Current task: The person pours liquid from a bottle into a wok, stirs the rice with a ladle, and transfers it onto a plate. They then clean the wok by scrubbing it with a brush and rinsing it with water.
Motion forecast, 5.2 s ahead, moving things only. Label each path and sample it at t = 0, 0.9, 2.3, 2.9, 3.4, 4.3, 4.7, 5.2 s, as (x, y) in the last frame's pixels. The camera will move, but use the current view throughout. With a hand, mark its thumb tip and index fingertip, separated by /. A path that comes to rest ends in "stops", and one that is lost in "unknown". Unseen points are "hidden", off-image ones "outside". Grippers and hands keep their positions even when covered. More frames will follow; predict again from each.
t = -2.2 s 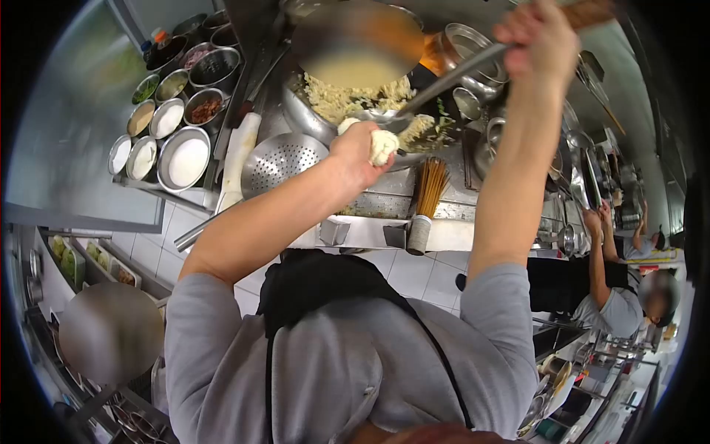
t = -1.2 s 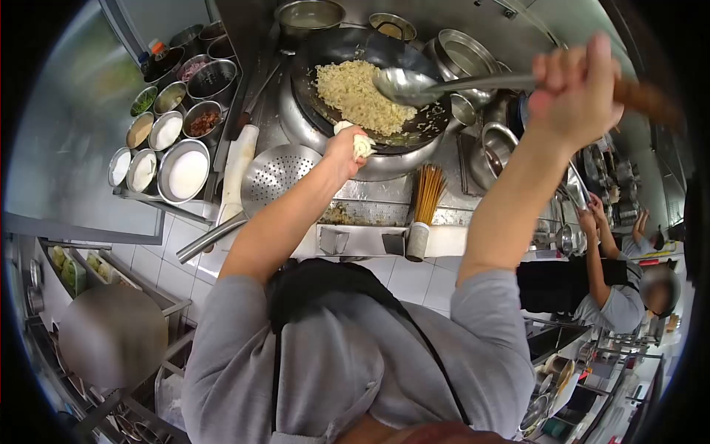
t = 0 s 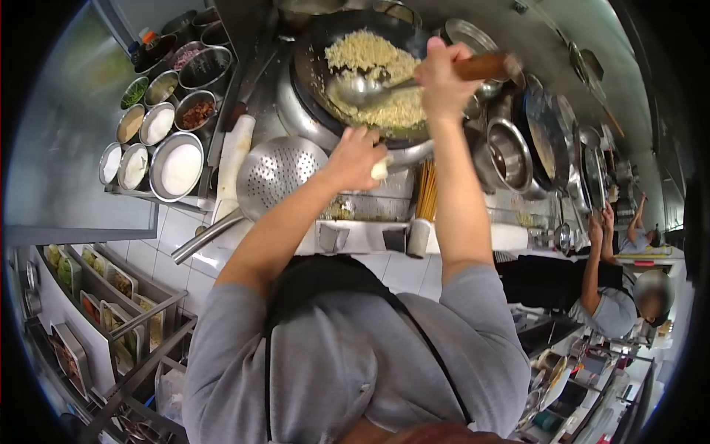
black wok: (369, 75) (373, 77) (380, 80) (378, 77) (381, 89) (378, 107) (372, 78) (368, 78)
steel ladle with wooden handle: (413, 82) (462, 70) (444, 67) (447, 85) (450, 66) (486, 88) (434, 108) (407, 57)
folded white cloth: (379, 169) (385, 168) (385, 171) (357, 156) (377, 142) (366, 194) (360, 135) (395, 180)
left hand: (375, 178)/(379, 155) (377, 180)/(382, 156) (379, 186)/(381, 160) (349, 130)/(362, 144) (371, 124)/(376, 126) (367, 176)/(366, 174) (365, 123)/(364, 125) (398, 189)/(394, 161)
right hand: (438, 36)/(446, 61) (494, 13)/(504, 34) (462, 5)/(470, 25) (483, 55)/(483, 72) (503, 6)/(505, 19) outside/(544, 12) (461, 93)/(460, 115) (423, 9)/(430, 31)

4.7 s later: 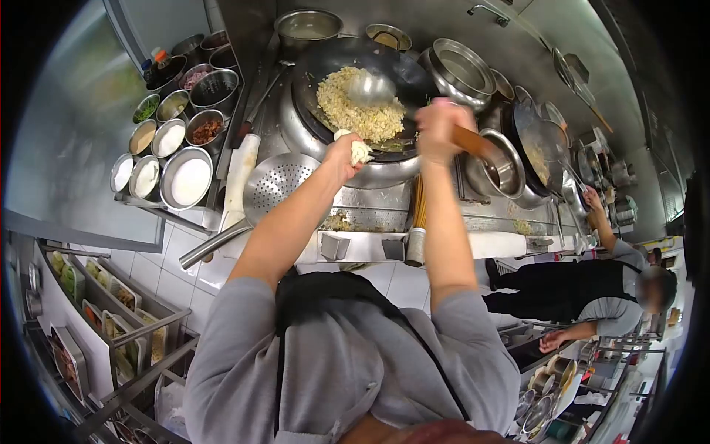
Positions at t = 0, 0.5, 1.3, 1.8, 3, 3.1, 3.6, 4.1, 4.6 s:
black wok: (366, 97) (361, 95) (370, 97) (365, 96) (363, 94) (364, 94) (364, 96) (369, 95) (363, 117)
steel ladle with wooden handle: (419, 115) (395, 74) (430, 87) (442, 121) (404, 64) (402, 61) (410, 98) (440, 84) (454, 88)
folded white cloth: (357, 150) (390, 186) (382, 181) (382, 182) (380, 183) (380, 183) (382, 183) (358, 154) (378, 156)
left hand: (361, 138)/(360, 140) (392, 194)/(388, 168) (379, 191)/(380, 168) (376, 189)/(380, 167) (374, 193)/(378, 172) (375, 192)/(379, 171) (378, 193)/(381, 172) (356, 132)/(365, 146) (370, 136)/(375, 140)
right hand: (442, 100)/(443, 120) (406, 30)/(414, 49) (460, 33)/(466, 55) (485, 92)/(487, 117) (405, 13)/(413, 28) (411, 18)/(421, 38) (435, 63)/(439, 83) (477, 40)/(482, 56) (515, 7)/(523, 28)

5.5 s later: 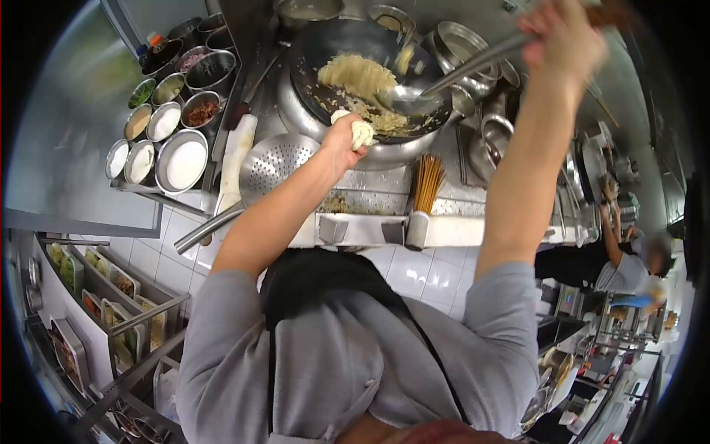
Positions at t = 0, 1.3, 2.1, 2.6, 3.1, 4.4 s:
black wok: (372, 80) (364, 73) (367, 73) (363, 70) (365, 70) (359, 108)
steel ladle with wooden handle: (479, 61) (422, 87) (432, 65) (416, 35) (402, 73) (465, 55)
folded white cloth: (359, 132) (383, 160) (381, 161) (380, 161) (388, 175) (353, 208)
left hand: (360, 118)/(361, 121) (378, 169)/(378, 149) (376, 172)/(377, 151) (376, 172)/(377, 150) (391, 191)/(387, 165) (353, 184)/(354, 180)
right hand: outside/(558, 10) (448, 46)/(456, 71) (468, 25)/(473, 40) outside/(440, 8) (428, 45)/(433, 64) outside

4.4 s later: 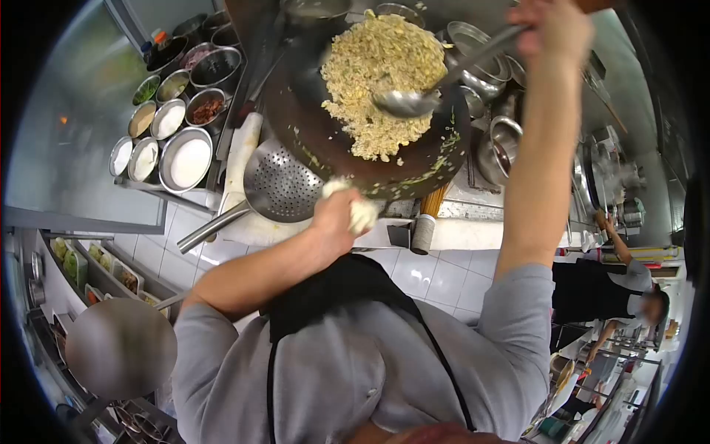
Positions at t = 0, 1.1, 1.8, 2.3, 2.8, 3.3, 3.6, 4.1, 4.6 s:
black wok: (366, 109) (371, 77) (367, 74) (367, 74) (376, 70) (392, 91) (387, 88) (387, 81) (379, 75)
steel ladle with wooden handle: (477, 58) (453, 141) (446, 156) (460, 153) (442, 160) (440, 118) (443, 173) (456, 138) (419, 102)
folded white cloth: (358, 211) (367, 136) (268, 190) (292, 191) (375, 130) (364, 178) (368, 136) (370, 165) (369, 135)
left hand: (359, 186)/(361, 183) (370, 121)/(369, 126) (269, 181)/(290, 174) (296, 179)/(309, 174) (377, 111)/(383, 117) (364, 161)/(367, 161) (362, 127)/(370, 132) (369, 146)/(372, 147) (370, 120)/(373, 125)
right hand: outside (456, 164)/(461, 148) (474, 201)/(475, 177) (487, 188)/(487, 165) (459, 196)/(460, 181) (453, 144)/(452, 136) (458, 200)/(455, 181) (468, 175)/(468, 155) (426, 117)/(428, 113)

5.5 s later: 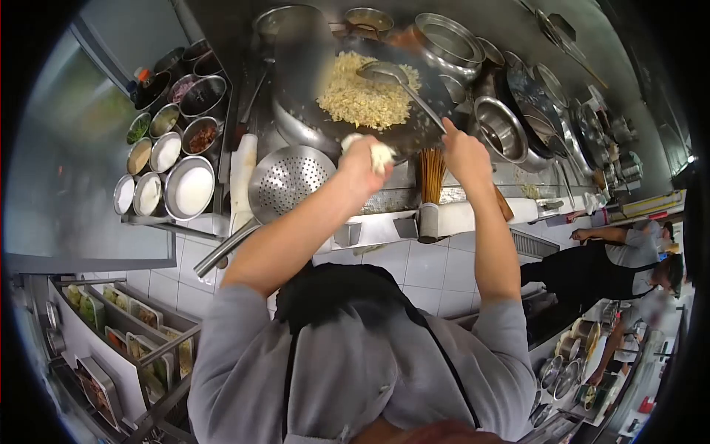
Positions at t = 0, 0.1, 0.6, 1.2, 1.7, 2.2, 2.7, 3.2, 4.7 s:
black wok: (364, 94) (370, 97) (371, 90) (369, 89) (366, 99) (368, 81) (375, 104) (380, 104) (384, 135)
steel ladle with wooden handle: (433, 115) (431, 124) (432, 107) (428, 119) (438, 127) (477, 138) (425, 209) (379, 199) (402, 267)
folded white cloth: (377, 155) (377, 151) (363, 186) (359, 171) (356, 195) (332, 181) (335, 180) (337, 186) (303, 210)
left hand: (376, 138)/(375, 136) (374, 141)/(374, 142) (363, 173)/(359, 167) (358, 160)/(354, 157) (361, 176)/(359, 168) (341, 178)/(335, 163) (342, 167)/(339, 168) (346, 169)/(344, 173) (313, 202)/(314, 194)
right hand: (449, 138)/(448, 125) (449, 150)/(446, 131) (444, 126)/(443, 113) (439, 139)/(440, 129) (450, 153)/(453, 131) (471, 161)/(479, 138) (433, 220)/(415, 230) (394, 252)/(397, 248) (407, 290)/(391, 271)

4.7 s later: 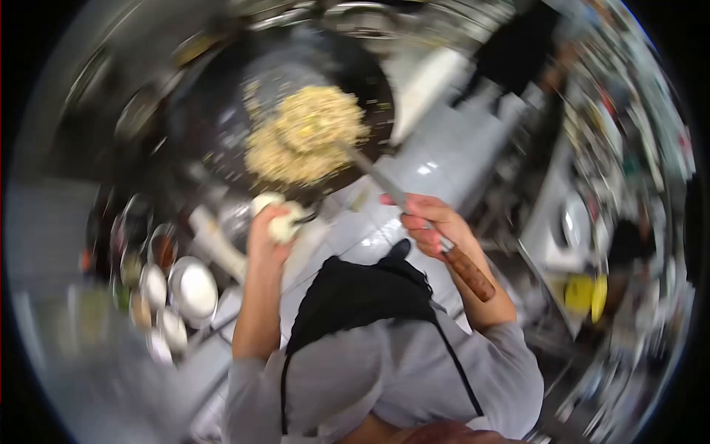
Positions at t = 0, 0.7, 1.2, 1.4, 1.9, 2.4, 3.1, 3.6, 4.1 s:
black wok: (283, 111) (306, 141) (309, 135) (309, 138) (303, 136) (280, 133) (289, 99) (278, 103) (273, 136)
steel ladle with wooden handle: (390, 189) (291, 207) (434, 218) (454, 231) (435, 243) (320, 208) (303, 150) (285, 206) (272, 193)
folded white cloth: (281, 222) (245, 189) (235, 176) (231, 179) (234, 175) (232, 185) (255, 148) (243, 165) (230, 179)
left hand: (282, 209)/(277, 202) (253, 180)/(254, 180) (245, 168)/(244, 169) (241, 170)/(239, 169) (240, 163)/(241, 167) (241, 175)/(240, 175) (260, 135)/(261, 138) (250, 153)/(250, 154) (237, 170)/(236, 168)
right hand: (411, 202)/(386, 200) (292, 223)/(289, 209) (417, 217)/(413, 222) (432, 232)/(445, 240) (410, 257)/(445, 250) (294, 253)/(320, 235) (288, 182)/(318, 158) (268, 219)/(303, 199) (275, 196)/(274, 196)

